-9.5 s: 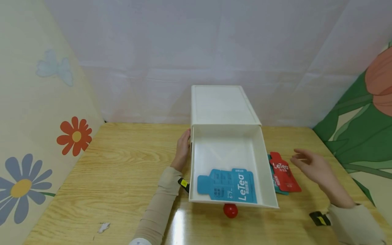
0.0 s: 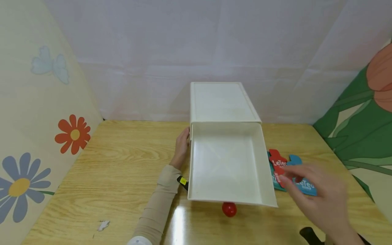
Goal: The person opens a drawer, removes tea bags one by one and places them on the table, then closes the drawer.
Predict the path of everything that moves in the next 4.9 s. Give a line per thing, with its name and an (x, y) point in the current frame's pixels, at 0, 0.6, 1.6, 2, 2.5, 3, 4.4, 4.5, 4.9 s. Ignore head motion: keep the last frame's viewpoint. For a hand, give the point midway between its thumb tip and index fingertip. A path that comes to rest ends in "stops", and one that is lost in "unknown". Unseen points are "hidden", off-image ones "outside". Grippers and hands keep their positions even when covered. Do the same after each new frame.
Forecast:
white drawer with red knob: (229, 164) (229, 164) (229, 163) (229, 163) (231, 162) (232, 159) (231, 149) (230, 149) (230, 145)
right hand: (288, 176) (241, 225) (230, 237) (230, 237) (233, 235) (235, 225) (240, 182) (239, 180) (238, 172)

